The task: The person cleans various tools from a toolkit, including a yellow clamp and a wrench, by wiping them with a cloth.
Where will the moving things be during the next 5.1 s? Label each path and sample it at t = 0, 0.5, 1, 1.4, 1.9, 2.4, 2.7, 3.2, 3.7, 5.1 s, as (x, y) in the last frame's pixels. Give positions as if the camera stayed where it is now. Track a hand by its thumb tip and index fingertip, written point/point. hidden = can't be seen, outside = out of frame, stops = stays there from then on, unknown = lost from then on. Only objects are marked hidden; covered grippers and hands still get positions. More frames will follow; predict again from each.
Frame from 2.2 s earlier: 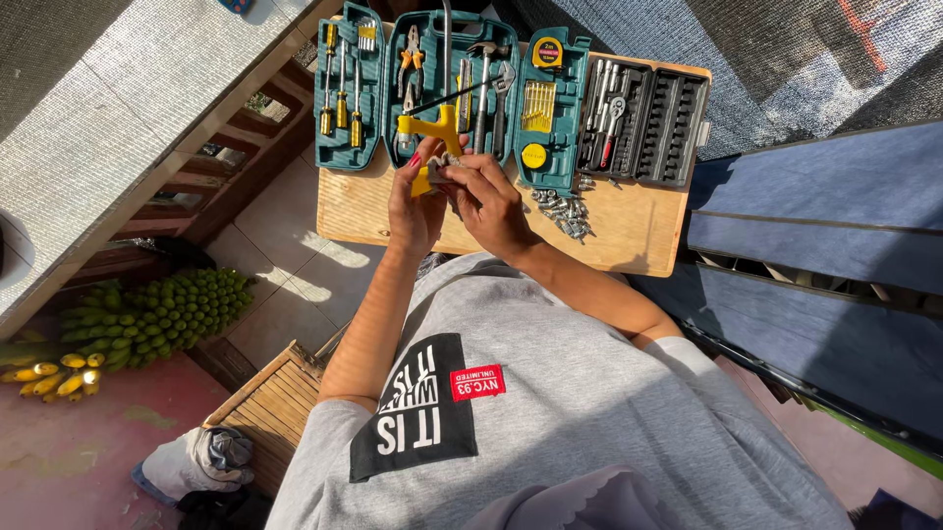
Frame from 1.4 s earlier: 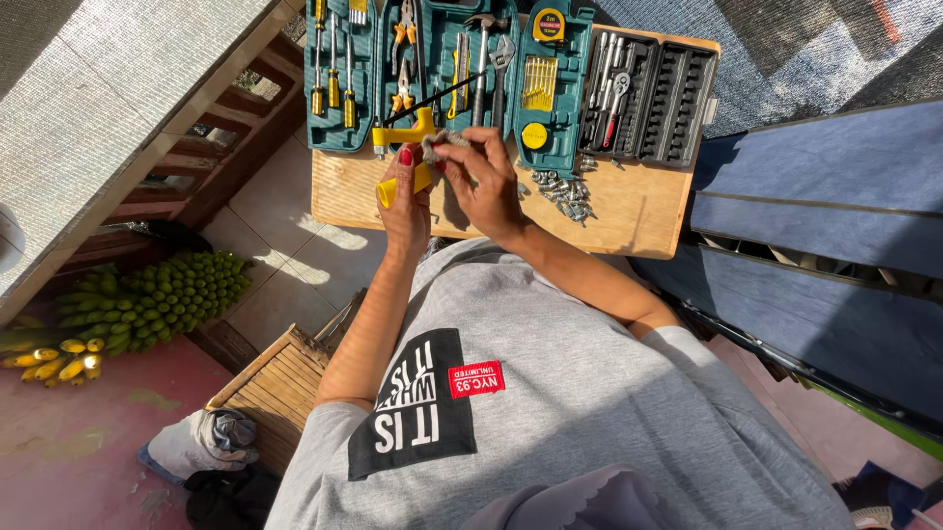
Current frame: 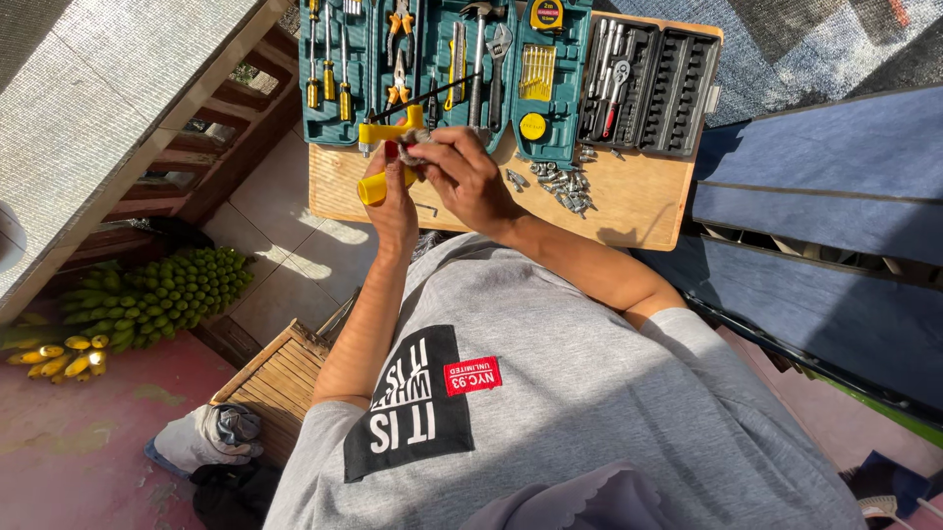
yellow hacksaw handle with blade: (401, 138) (392, 139) (394, 138) (396, 143) (402, 138) (430, 146) (433, 134) (442, 122) (468, 131) (475, 135)
beige cleaning cloth: (414, 146) (413, 129) (406, 149) (422, 127) (421, 144) (468, 109) (504, 60) (510, 120) (514, 129) (519, 135)
bent metal hacksaw frame rod: (417, 52) (404, 47) (413, 48) (412, 52) (435, 47) (481, 42) (465, 55) (467, 35) (531, 45) (564, 77)
left hand: (394, 161)/(401, 134) (385, 157)/(393, 136) (384, 157)/(394, 137) (388, 159)/(393, 137) (397, 159)/(409, 140) (412, 153)/(427, 141) (420, 141)/(446, 131) (428, 128)/(447, 113) (455, 137)/(468, 120) (470, 142)/(480, 145)
right hand: (430, 167)/(420, 152) (423, 148)/(417, 130) (416, 160)/(409, 147) (436, 142)/(427, 127) (434, 160)/(426, 147) (465, 92)/(461, 82) (518, 44)/(522, 37) (552, 69)/(520, 79) (540, 88)/(526, 102) (527, 120)/(507, 109)

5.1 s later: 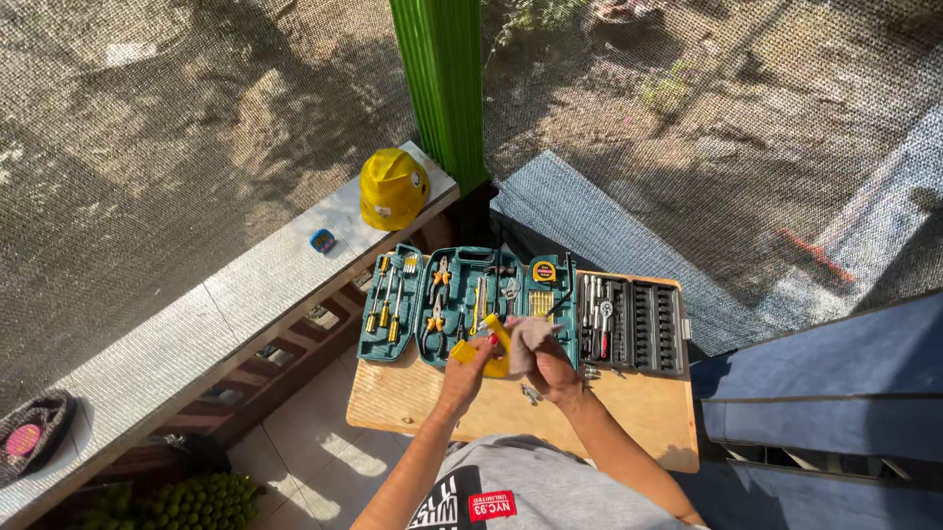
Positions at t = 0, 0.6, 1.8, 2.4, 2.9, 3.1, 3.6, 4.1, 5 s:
yellow hacksaw handle with blade: (494, 342) (501, 328) (515, 320) (516, 327) (519, 322) (519, 317) (516, 309) (498, 303) (471, 306)
beige cleaning cloth: (526, 342) (540, 318) (586, 317) (591, 320) (575, 322) (573, 317) (557, 296) (543, 308) (524, 310)
bent metal hacksaw frame rod: (557, 305) hidden (638, 266) (650, 268) (611, 265) (603, 259) (585, 250) (586, 270) (564, 285)
left hand: (489, 346)/(498, 351) (492, 333)/(502, 333) (512, 327)/(525, 310) (516, 337)/(527, 321) (520, 333)/(531, 321) (519, 323)/(529, 312) (514, 314)/(523, 302) (502, 303)/(501, 300) (505, 306)/(498, 298)
right hand: (531, 331)/(517, 323) (547, 312)/(531, 310) (600, 300)/(595, 289) (603, 300)/(595, 289) (576, 314)/(568, 302) (573, 302)/(563, 293) (568, 300)/(556, 287) (546, 307)/(535, 300) (529, 309)/(521, 301)

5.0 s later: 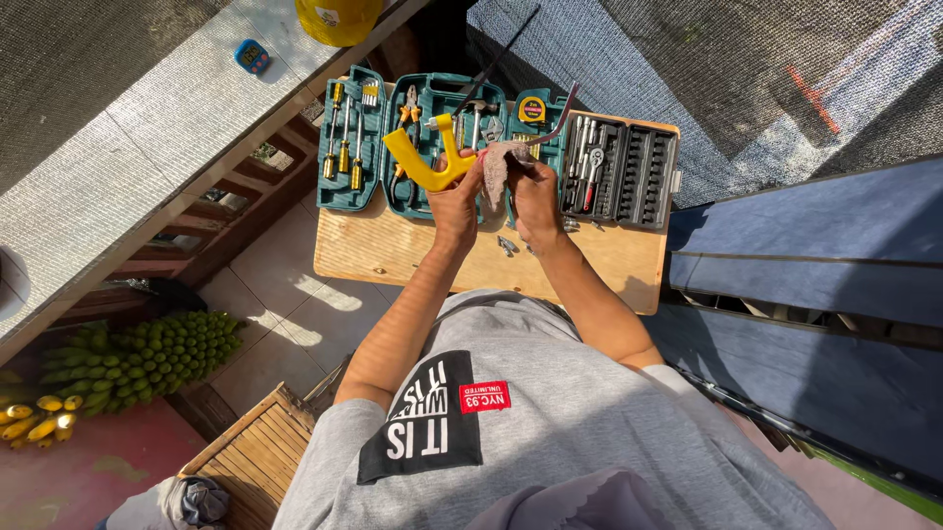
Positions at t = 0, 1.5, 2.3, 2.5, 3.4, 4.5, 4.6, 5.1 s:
yellow hacksaw handle with blade: (439, 162) (436, 162) (426, 169) (432, 183) (434, 241) (370, 191) (375, 191) (383, 188)
beige cleaning cloth: (501, 166) (543, 142) (512, 167) (515, 182) (489, 225) (433, 191) (428, 184) (441, 174)
bent metal hacksaw frame rod: (551, 135) (503, 166) (483, 174) (490, 191) (475, 238) (421, 206) (416, 204) (401, 167)
left hand: (480, 162)/(471, 151) (473, 173)/(463, 164) (460, 176)/(453, 167) (457, 188)/(458, 182) (449, 236)/(454, 236) (361, 205)/(359, 186) (366, 202)/(364, 187) (380, 194)/(376, 184)
right hand: (507, 165)/(498, 155) (563, 137)/(553, 133) (529, 160)/(516, 155) (534, 184)/(527, 174) (500, 219)/(492, 218) (444, 190)/(440, 192) (439, 186)/(434, 189) (453, 170)/(454, 174)

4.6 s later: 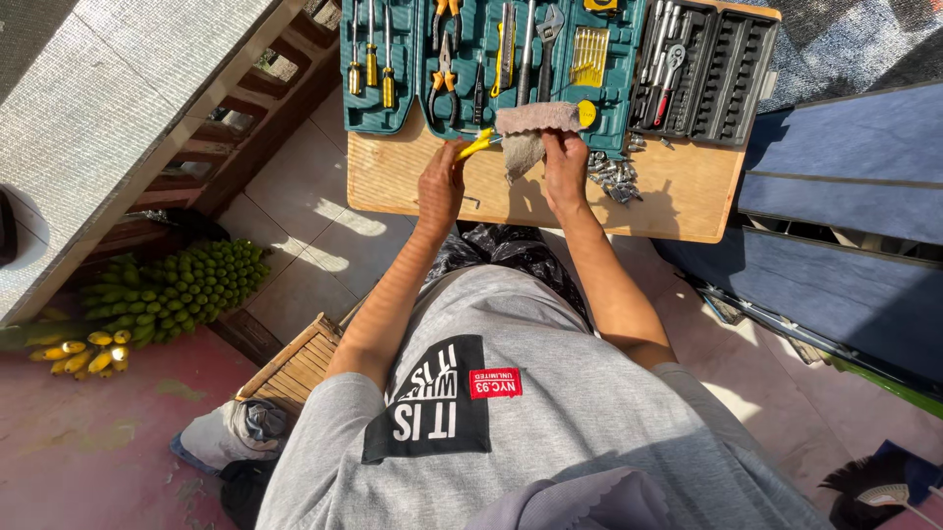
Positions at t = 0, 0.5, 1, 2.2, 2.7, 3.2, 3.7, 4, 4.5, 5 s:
yellow hacksaw handle with blade: (474, 144) (480, 139) (463, 126) (499, 51) (481, 71) (493, 27) (501, 10) (503, 22) (482, 87) (459, 139)
beige cleaning cloth: (532, 131) (547, 118) (511, 161) (510, 112) (514, 151) (516, 119) (515, 102) (522, 114) (514, 172) (507, 210)
bent metal hacksaw frame rod: (498, 143) (482, 99) (464, 52) (467, 209) stops
left hand: (463, 158)/(462, 141) (478, 147)/(471, 133) (459, 127)/(459, 125) (481, 103)/(479, 92) (469, 85)/(468, 77) (483, 25)/(478, 17) (486, 19)/(476, 7) (493, 19)/(478, 10) (471, 98)/(473, 95) (455, 146)/(453, 143)
right hand: (545, 133)/(539, 138) (562, 113)/(561, 117) (515, 176)/(515, 138) (516, 72)/(516, 84) (507, 129)/(505, 116) (510, 83)/(512, 66) (522, 72)/(522, 54) (526, 84)/(524, 65) (513, 148)/(512, 130) (500, 186)/(493, 174)

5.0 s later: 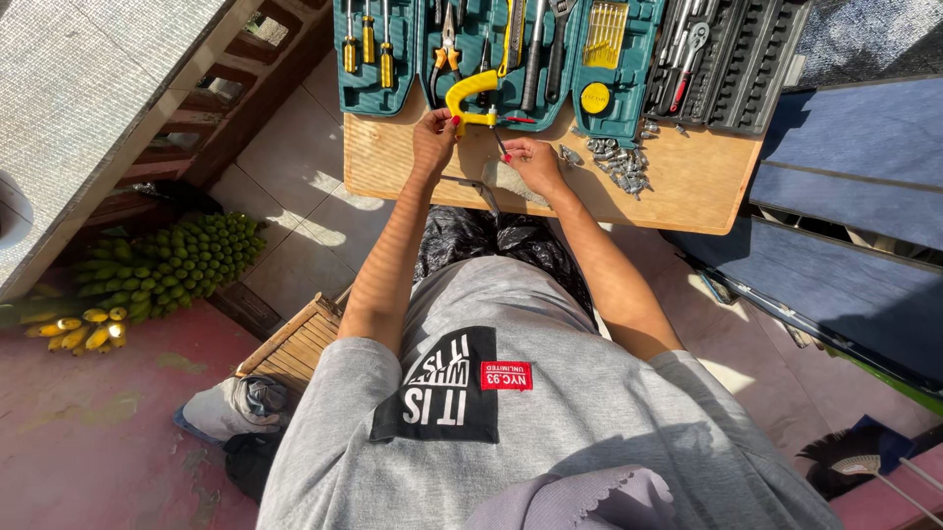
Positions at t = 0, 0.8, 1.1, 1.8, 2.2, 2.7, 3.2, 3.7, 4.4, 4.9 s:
yellow hacksaw handle with blade: (466, 102) (407, 106) (400, 114) (405, 118) (405, 109) (398, 108) (398, 108) (407, 115) (435, 75) (464, 18)
beige cleaning cloth: (513, 180) (480, 165) (463, 171) (482, 178) (499, 214) (504, 207) (501, 206) (500, 206) (499, 210) (507, 203)
left hand: (461, 109)/(460, 105) (404, 123)/(404, 119) (394, 128)/(396, 124) (405, 135)/(402, 133) (404, 130)/(400, 126) (400, 124)/(399, 122) (404, 118)/(403, 118) (415, 122)/(413, 122) (437, 85)/(430, 80) (454, 28)/(450, 20)
right hand: (507, 154)/(500, 141) (480, 129)/(473, 122) (468, 144)/(457, 142) (492, 160)/(488, 145) (492, 202)/(497, 196) (500, 181)/(506, 179) (502, 180)/(508, 168) (503, 177)/(510, 169) (511, 175)/(513, 169) (502, 165)/(506, 167)

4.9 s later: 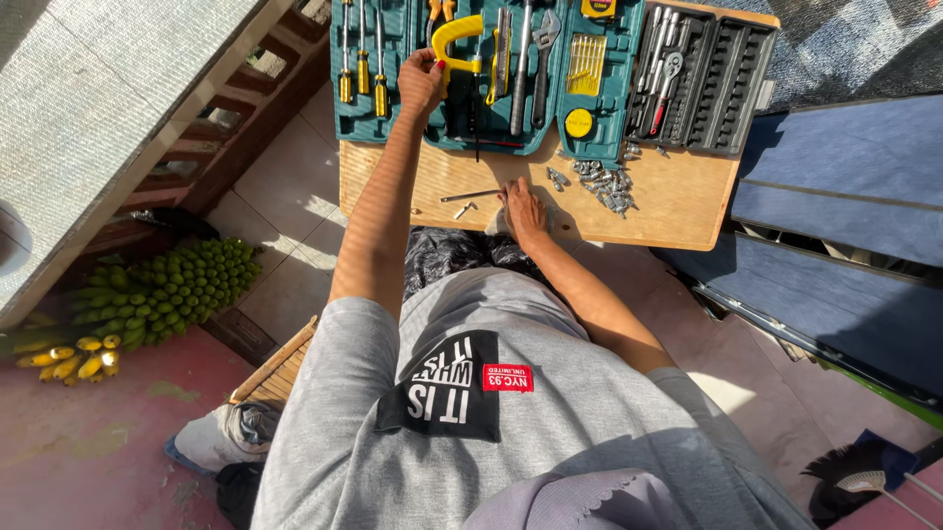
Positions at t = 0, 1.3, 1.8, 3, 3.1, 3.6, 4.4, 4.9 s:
yellow hacksaw handle with blade: (454, 46) outside (478, 0) hidden hidden hidden (466, 36) (466, 36)
beige cleaning cloth: (501, 221) (503, 208) (504, 211) (518, 155) (501, 155) (494, 142) (528, 122) (571, 128)
bent metal hacksaw frame rod: (473, 194) (474, 185) (474, 187) (474, 130) (475, 128) (488, 130) (508, 132) (487, 130)
left hand: (445, 56)/(441, 48) (456, 13)/(449, 4) (455, 12)/outside (463, 153)/(476, 150) (469, 154)/(481, 151) (481, 163)/(487, 140) (502, 155)/(503, 147) (481, 162)/(489, 157)
right hand: (495, 184)/(499, 186) (498, 181)/(507, 180) (501, 183)/(508, 182) (556, 133)/(528, 146) (537, 130)/(506, 136) (502, 124)/(496, 124) (548, 109)/(538, 103) (603, 102)/(578, 100)

